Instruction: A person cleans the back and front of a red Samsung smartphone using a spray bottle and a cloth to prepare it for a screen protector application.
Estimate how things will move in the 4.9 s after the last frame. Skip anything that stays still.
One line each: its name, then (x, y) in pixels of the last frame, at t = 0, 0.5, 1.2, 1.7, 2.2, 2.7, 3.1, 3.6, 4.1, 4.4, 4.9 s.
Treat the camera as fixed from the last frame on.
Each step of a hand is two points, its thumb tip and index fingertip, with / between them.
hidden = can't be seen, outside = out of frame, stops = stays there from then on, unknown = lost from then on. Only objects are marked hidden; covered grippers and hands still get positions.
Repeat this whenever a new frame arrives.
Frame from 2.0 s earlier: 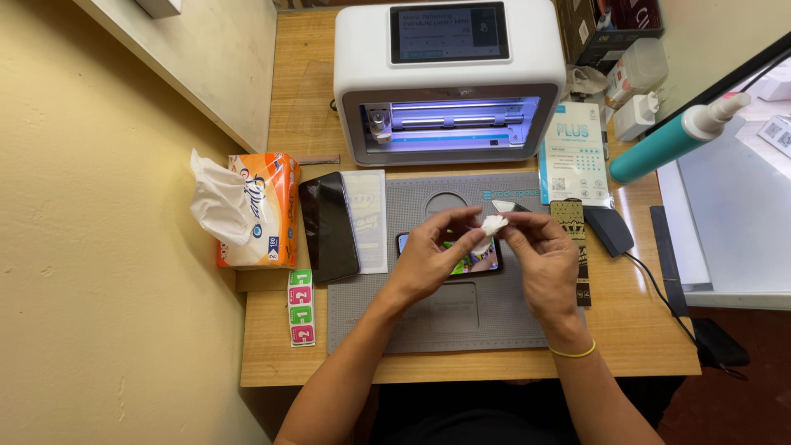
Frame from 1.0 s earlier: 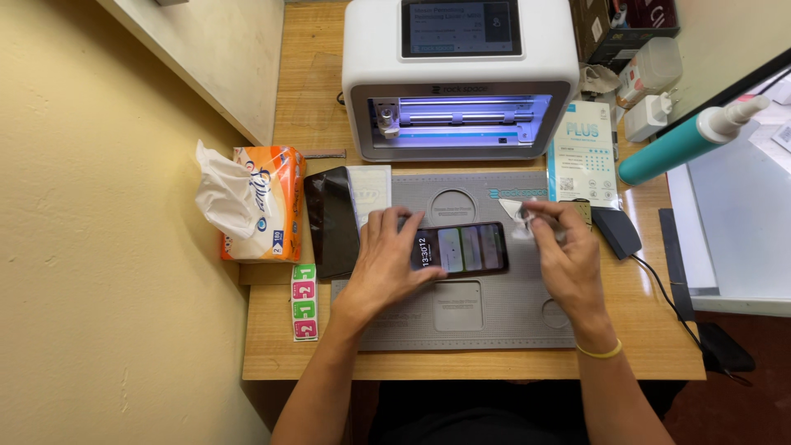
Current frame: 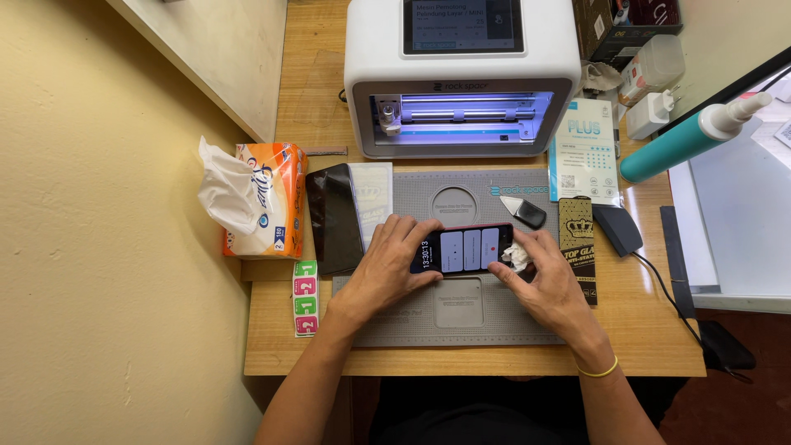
crumpled white tissue: (517, 256) (515, 253) (527, 245) (464, 202) (423, 180) stops
teal spray bottle: (688, 140) (688, 140) (688, 140) (688, 140) (667, 172) (535, 292) (516, 254) (523, 241) (512, 248) (511, 251) (577, 217)
left hand: (437, 283)/(440, 225) (437, 284)/(437, 224) (444, 272)/(435, 220) (459, 205)/(464, 196) (419, 185)/(421, 169) (413, 182)/(415, 169) (413, 182)/(415, 168) (414, 183)/(416, 169) (416, 184)/(418, 171) (417, 184)/(419, 171) (422, 188)/(422, 170)
right hand: (489, 264)/(506, 226) (489, 262)/(508, 224) (531, 255)/(538, 222) (526, 204)/(583, 169) (673, 165)/(767, 104) (529, 255)/(509, 203) (508, 259)/(494, 213) (518, 241)/(504, 190) (505, 253)/(488, 211) (503, 255)/(483, 214) (552, 199)/(592, 159)

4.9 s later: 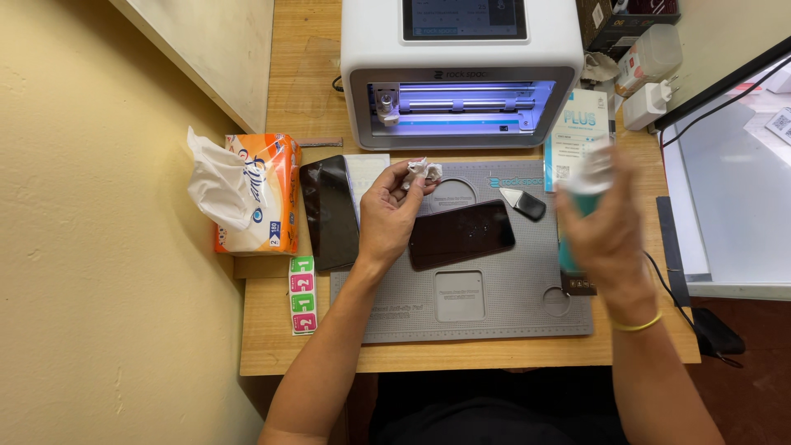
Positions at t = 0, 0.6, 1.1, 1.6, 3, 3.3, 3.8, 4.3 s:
red smartphone with black screen: (461, 235) (461, 235) (461, 235) (461, 235) (455, 234) (454, 233) (450, 235) (443, 241)
crumpled white tissue: (424, 172) (453, 190) (459, 195) (454, 204) (475, 205) (470, 188) (448, 208) (438, 203)
teal spray bottle: (581, 208) (681, 143) stops
left hand: (424, 180)/(423, 161) (448, 196)/(444, 181) (454, 199)/(453, 183) (462, 205)/(449, 188) (436, 272)/(414, 213) stops
right hand: (556, 190)/(597, 149) (677, 125)/(774, 109) (451, 213)/(454, 181) (471, 208)/(458, 192) (487, 215)/(485, 216) (476, 199)/(477, 199) (455, 211)/(457, 216) (439, 211)/(435, 218)

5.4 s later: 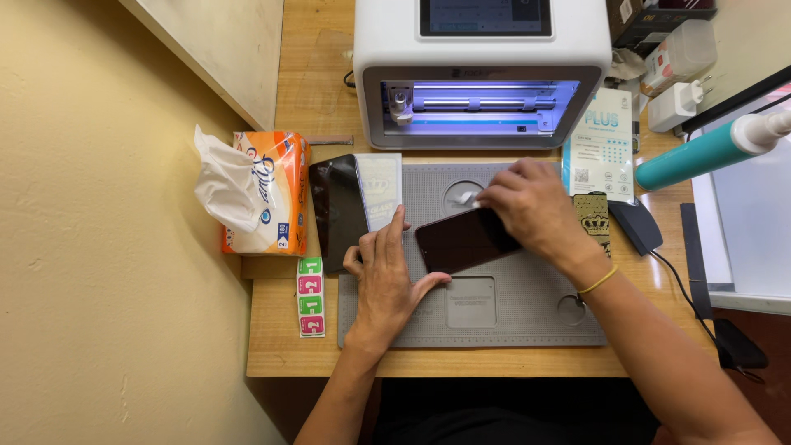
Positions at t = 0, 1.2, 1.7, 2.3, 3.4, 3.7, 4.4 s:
red smartphone with black screen: (467, 239) (473, 238) (472, 235) (472, 234) (472, 220) (494, 217) (476, 219)
crumpled white tissue: (467, 198) (508, 192) (510, 195) (481, 246) (427, 256) (415, 238) (420, 240)
left hand: (450, 280)/(399, 209) (451, 280)/(406, 210) (453, 278)/(413, 214) (449, 277)/(416, 220) (433, 280)/(403, 216) (434, 281)/(399, 210) (436, 281)/(397, 208)
right hand: (479, 197)/(484, 198) (514, 203)/(517, 203) (513, 205)/(515, 206) (498, 251)/(494, 252) (442, 258)/(439, 261) (426, 237)/(427, 242) (430, 252)/(428, 257)

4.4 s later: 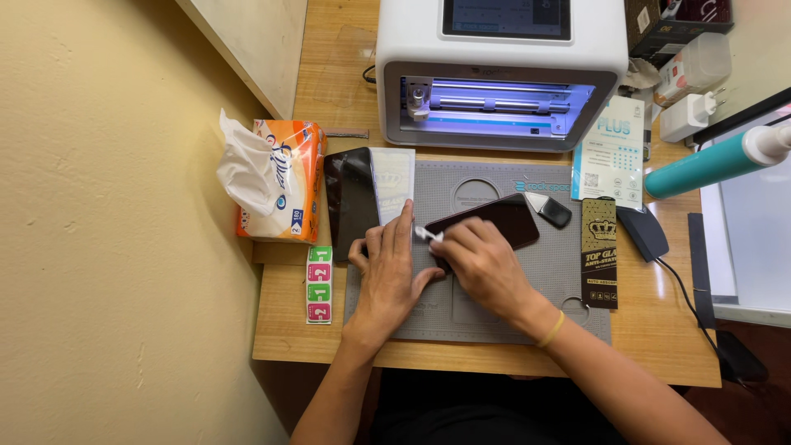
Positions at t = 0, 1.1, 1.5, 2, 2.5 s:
red smartphone with black screen: (484, 218) (474, 235) (461, 241) (479, 233) (483, 230)
crumpled white tissue: (429, 235) (485, 188) (457, 204) (507, 216) (451, 255)
left hand: (442, 276)/(408, 203) (444, 276)/(411, 202) (444, 276)/(416, 203) (446, 274)/(419, 205) (426, 261)/(421, 210)
right hand: (438, 246)/(436, 252) (484, 200)/(490, 202) (462, 212)/(467, 213) (499, 231)/(501, 238) (446, 274)/(445, 274)

